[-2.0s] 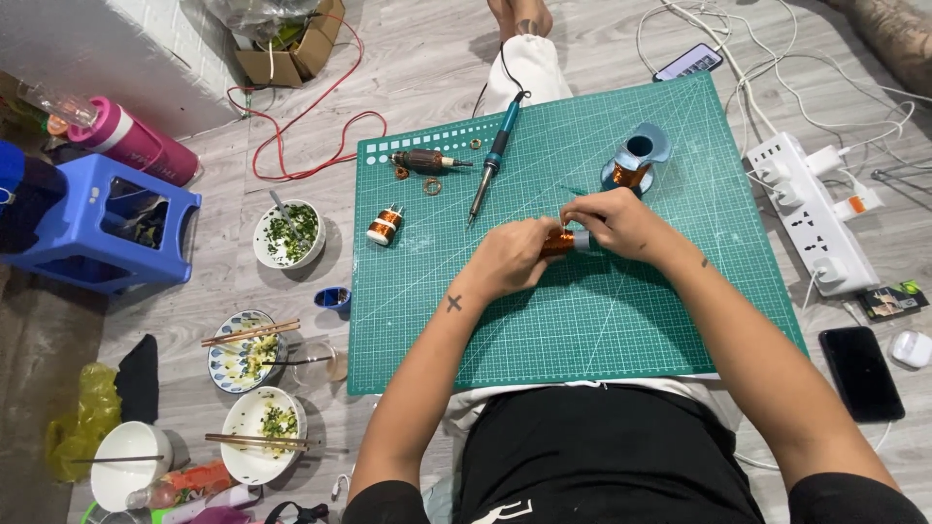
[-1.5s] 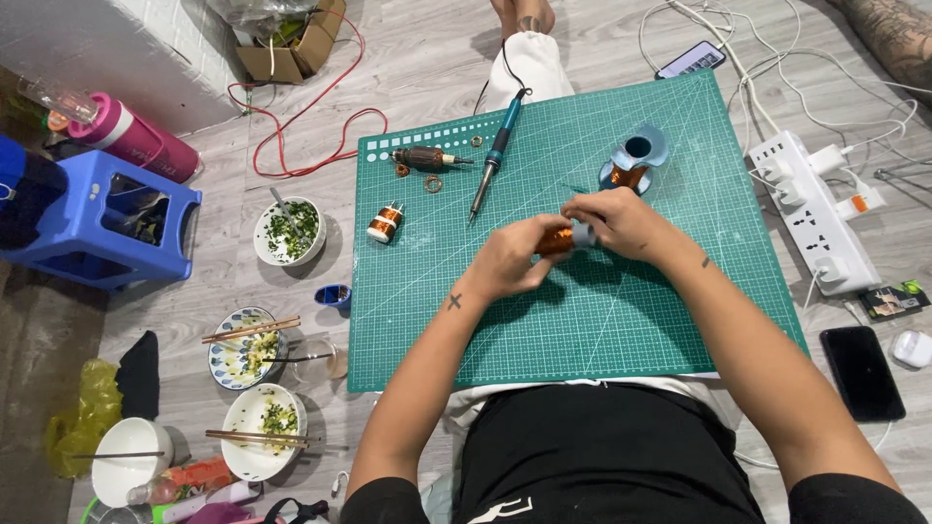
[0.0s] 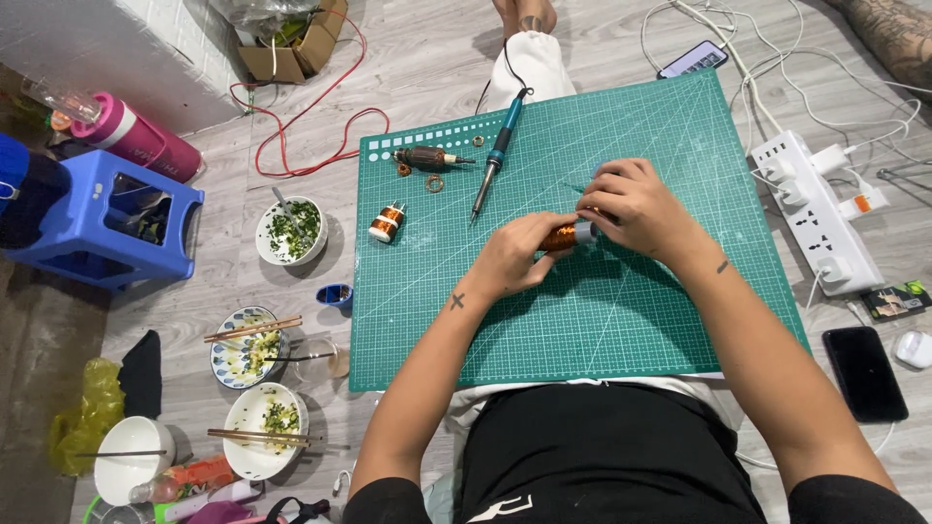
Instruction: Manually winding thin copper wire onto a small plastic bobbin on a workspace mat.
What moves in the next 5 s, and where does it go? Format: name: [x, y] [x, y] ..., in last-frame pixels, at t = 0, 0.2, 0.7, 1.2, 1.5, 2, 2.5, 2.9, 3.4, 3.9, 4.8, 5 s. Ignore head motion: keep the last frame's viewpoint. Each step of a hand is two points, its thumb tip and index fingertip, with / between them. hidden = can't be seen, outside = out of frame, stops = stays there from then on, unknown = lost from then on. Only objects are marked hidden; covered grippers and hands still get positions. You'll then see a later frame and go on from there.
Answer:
grey plastic bobbin wound with copper wire: [562, 236] [562, 233] [555, 228] [516, 216] [436, 210] [388, 210] [295, 217] [423, 227] [538, 199] [524, 198] [544, 215] [558, 230]
blue spool of copper wire: hidden hidden [614, 196] [613, 188] [641, 173] [642, 182] [649, 179] stops
left hand: [563, 251]/[574, 216] [568, 253]/[574, 216] [572, 244]/[571, 209] [536, 229]/[533, 200] [451, 215]/[449, 198] [399, 209]/[399, 190] [302, 208]/[302, 199] [442, 232]/[440, 206] [550, 218]/[549, 188] [537, 210]/[527, 182] [546, 230]/[541, 200] [553, 242]/[558, 208]
right hand: [582, 209]/[583, 205] [583, 208]/[585, 205] [623, 178]/[637, 179] [594, 179]/[629, 191] [622, 163]/[658, 176] [626, 169]/[654, 182] [635, 163]/[665, 187] [580, 175]/[591, 170] [570, 211]/[548, 214] [575, 209]/[558, 214] [572, 227]/[561, 243] [579, 229]/[574, 244]

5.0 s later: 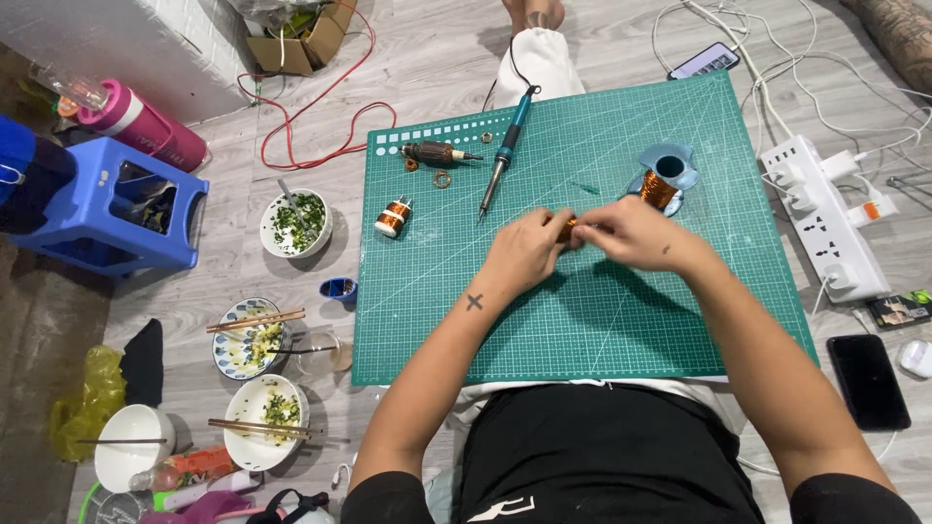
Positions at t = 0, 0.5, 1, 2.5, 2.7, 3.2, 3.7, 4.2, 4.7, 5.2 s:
grey plastic bobbin wound with copper wire: [562, 230] [551, 208] [538, 207] [547, 214] [571, 241] [535, 202] [491, 195] [309, 197] [455, 173] [490, 177]
blue spool of copper wire: [663, 182] [663, 182] [663, 182] [663, 182] [663, 182] [624, 211] [621, 195] [623, 188] stops
left hand: [557, 243]/[563, 209] [564, 226]/[563, 183] [542, 222]/[537, 190] [543, 225]/[539, 210] [561, 245]/[564, 225] [557, 216]/[551, 185] [507, 200]/[509, 185] [316, 186]/[323, 180] [472, 177]/[473, 155] [511, 187]/[512, 159]
right hand: [585, 230]/[579, 244] [587, 211]/[572, 216] [566, 227]/[572, 232] [571, 240]/[574, 241] [585, 210]/[591, 218] [613, 185]/[620, 194] [613, 188]/[640, 203] [616, 175]/[641, 189] unknown

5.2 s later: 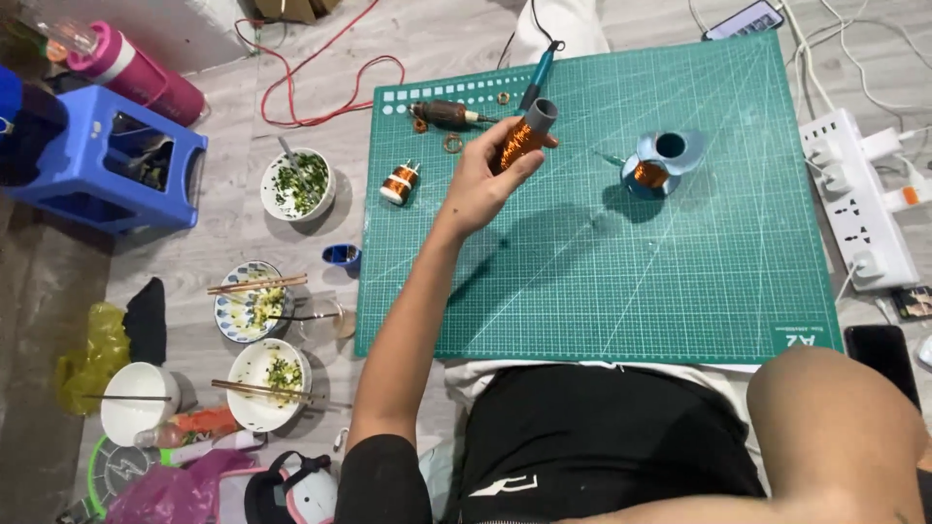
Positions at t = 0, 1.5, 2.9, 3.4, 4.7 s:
grey plastic bobbin wound with copper wire: [521, 141] [537, 160] [564, 163] [575, 192] [588, 203]
left hand: [544, 153]/[547, 122] [529, 150]/[553, 129] [569, 175]/[570, 138] [558, 215]/[581, 168] [585, 226]/[604, 190]
right hand: [547, 523]/[499, 520] [577, 182]/[572, 184] [578, 194]/[572, 177] [605, 172]/[595, 157] [621, 160]/[626, 160]

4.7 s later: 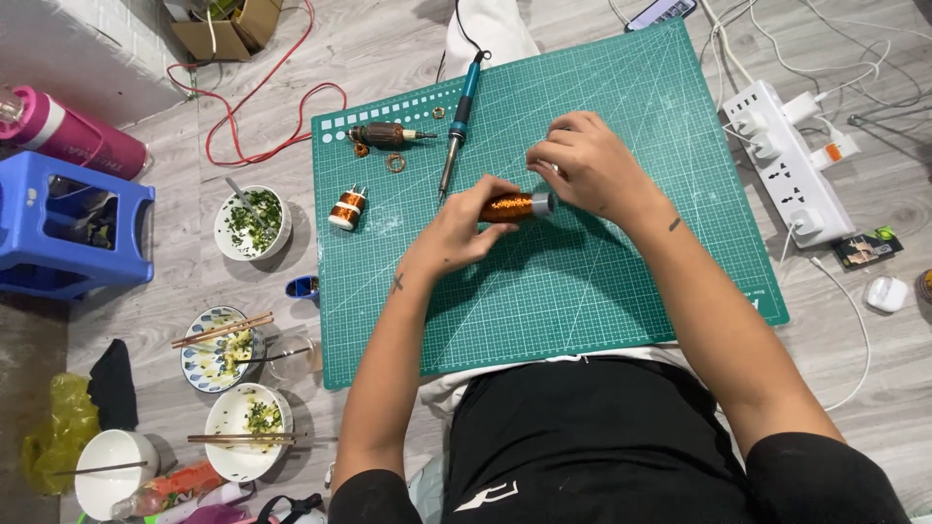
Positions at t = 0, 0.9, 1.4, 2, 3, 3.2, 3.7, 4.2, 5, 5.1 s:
grey plastic bobbin wound with copper wire: [510, 207] [458, 161] [275, 157] [479, 174] [490, 179] [486, 185] [486, 177] [510, 201] [461, 157] [450, 152]
blue spool of copper wire: hidden [572, 155] [597, 131] [596, 135] [596, 135] [596, 135] [596, 135] [596, 135] [574, 170] [570, 171]
left hand: [512, 229]/[522, 192] [469, 176]/[476, 150] [285, 151]/[285, 135] [493, 188]/[481, 146] [503, 203]/[492, 174] [481, 199]/[474, 176] [484, 198]/[477, 174] [525, 223]/[510, 203] [472, 168]/[476, 149] [458, 160]/[467, 145]
right hand: [535, 162]/[539, 161] [575, 142]/[597, 154] [600, 108]/[629, 128] [498, 189]/[484, 183] [528, 182]/[520, 188] [523, 216]/[514, 215] [530, 202]/[524, 200] [544, 168]/[538, 178] [558, 148]/[590, 163] [554, 145]/[590, 158]

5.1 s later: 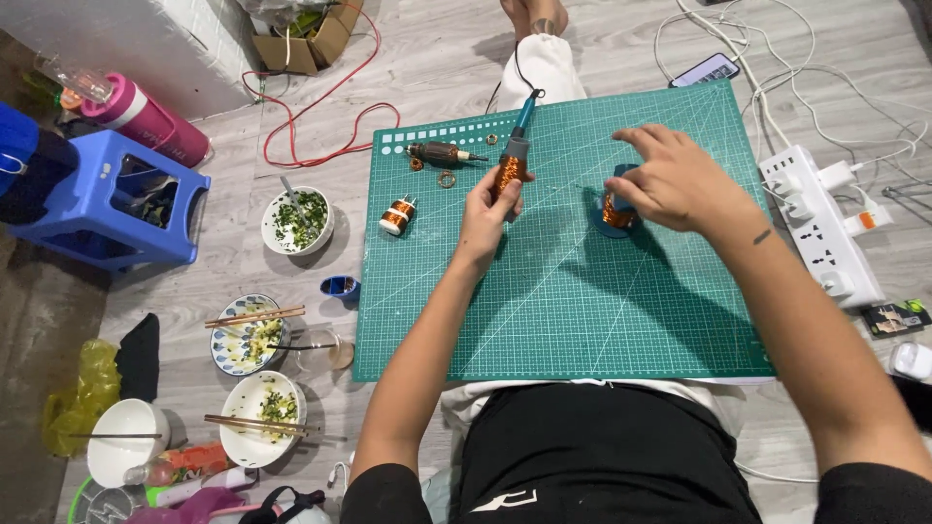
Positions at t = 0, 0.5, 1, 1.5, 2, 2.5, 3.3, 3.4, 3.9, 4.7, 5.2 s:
grey plastic bobbin wound with copper wire: [510, 173] [376, 157] [476, 164] [544, 170] [544, 179] [587, 219] [579, 228] [567, 211] [556, 223] [538, 175] [525, 169]
blue spool of copper wire: [620, 204] [646, 171] [678, 153] [678, 153] [678, 153] [678, 153] [678, 153] [678, 153] [678, 153] [678, 153] [636, 197]
left hand: [517, 181]/[525, 169] [380, 151]/[386, 147] [482, 176]/[481, 155] [559, 184]/[548, 148] [554, 190]/[544, 159] [582, 242]/[592, 207] [568, 248]/[577, 213] [574, 233]/[569, 202] [539, 237]/[547, 212] [553, 190]/[552, 159] [540, 186]/[536, 152]
right hand: [609, 178]/[639, 195] [640, 145]/[675, 176] [599, 162]/[605, 153] [579, 189]/[558, 175] [569, 205]/[551, 186] [592, 184]/[579, 184] [603, 183]/[585, 175] [601, 181]/[582, 182] [575, 207]/[563, 198] [606, 178]/[604, 174] [629, 172]/[649, 184]

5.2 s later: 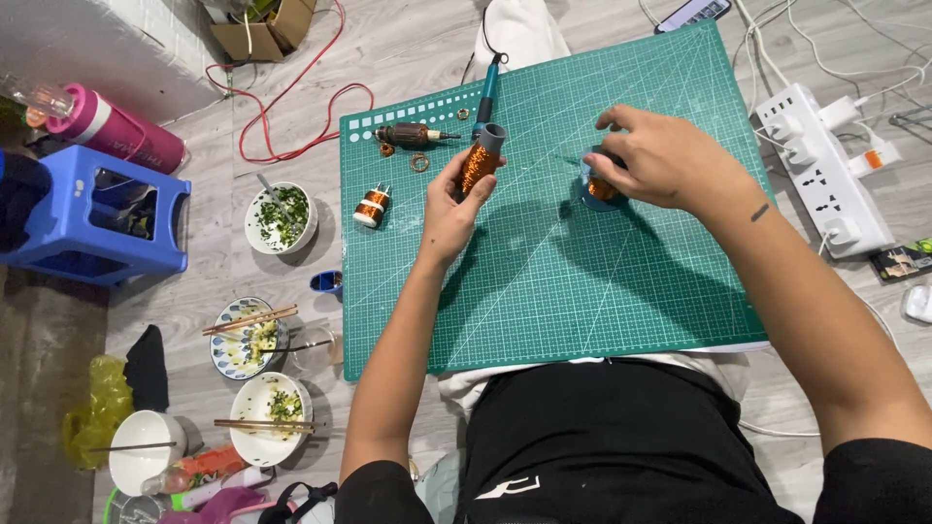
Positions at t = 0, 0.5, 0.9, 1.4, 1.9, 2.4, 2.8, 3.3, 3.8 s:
grey plastic bobbin wound with copper wire: [479, 164] [401, 146] [250, 177] [457, 163] [502, 174] [510, 203] [498, 202] [490, 202] [497, 196]
blue spool of copper wire: [603, 180] [610, 164] [630, 143] [647, 142] stops
left hand: [496, 182]/[489, 144] [422, 154]/[421, 139] [268, 164]/[261, 157] [470, 172]/[462, 142] [515, 185]/[500, 150] [521, 227]/[501, 188] [514, 233]/[495, 192] [498, 218]/[478, 187] [503, 214]/[484, 191]
right hand: [591, 155]/[616, 163] [599, 151]/[630, 167] [623, 123]/[654, 145] [575, 133]/[561, 113] [545, 214]/[539, 218] [565, 198]/[562, 210] [543, 202]/[529, 195] [534, 221]/[528, 222] [531, 217]/[536, 217]

